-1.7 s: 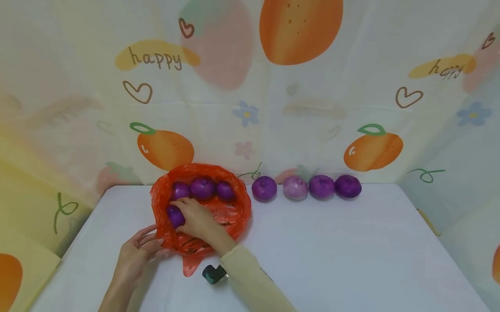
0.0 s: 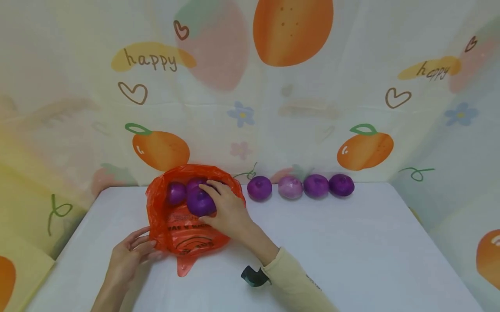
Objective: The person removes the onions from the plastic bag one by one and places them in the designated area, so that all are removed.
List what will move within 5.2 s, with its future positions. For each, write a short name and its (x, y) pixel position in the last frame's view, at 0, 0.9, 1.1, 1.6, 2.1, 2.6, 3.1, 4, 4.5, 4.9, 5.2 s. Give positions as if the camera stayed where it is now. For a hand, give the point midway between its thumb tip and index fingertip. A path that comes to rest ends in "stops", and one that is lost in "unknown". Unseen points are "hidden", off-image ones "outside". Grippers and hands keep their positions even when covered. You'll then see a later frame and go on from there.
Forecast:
purple onion: (201, 202) (258, 189) (259, 200) (257, 209) stops
purple onion: (221, 190) (221, 190) (221, 190) (221, 190) (221, 190) (221, 190) (218, 195) (213, 205) (208, 208) (206, 209) (208, 205)
right hand: (196, 202) (251, 189) (254, 201) (253, 210) (251, 201) (213, 203) (207, 199) (207, 203) (202, 206) stops

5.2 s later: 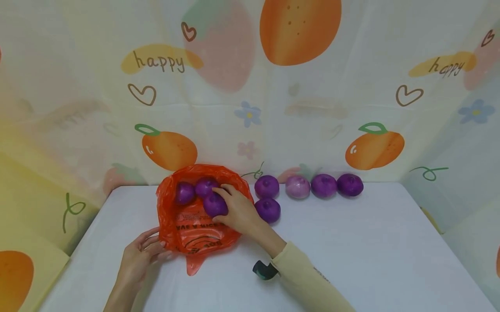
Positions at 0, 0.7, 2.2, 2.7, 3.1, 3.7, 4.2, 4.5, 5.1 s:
purple onion: (216, 204) (242, 191) (295, 209) stops
purple onion: (206, 186) (206, 186) (206, 186) (206, 186) (206, 186) (206, 186) (206, 188) (205, 189) (203, 196)
right hand: (209, 203) (234, 192) (290, 208) (274, 201) (235, 196) (203, 192) (204, 187) (202, 189) (202, 195)

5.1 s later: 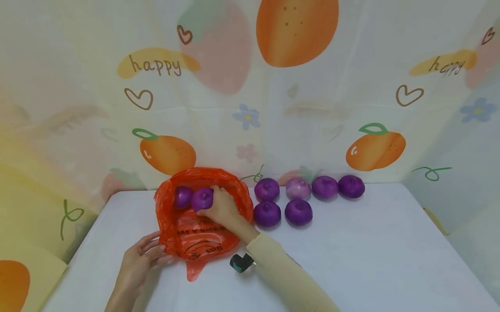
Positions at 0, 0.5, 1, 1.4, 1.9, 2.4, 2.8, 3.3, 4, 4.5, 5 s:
purple onion: (202, 200) (211, 200) (224, 199) (249, 198) (290, 193) (323, 199) (327, 211) stops
right hand: (201, 199) (208, 198) (220, 198) (243, 196) (283, 193) (317, 198) (322, 209) (321, 206) (267, 196) (218, 203) (190, 198)

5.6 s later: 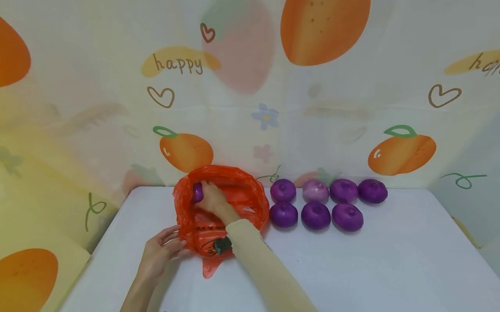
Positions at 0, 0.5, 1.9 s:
purple onion: (198, 192) (204, 198) (289, 194)
right hand: (193, 192) (202, 198) (284, 196)

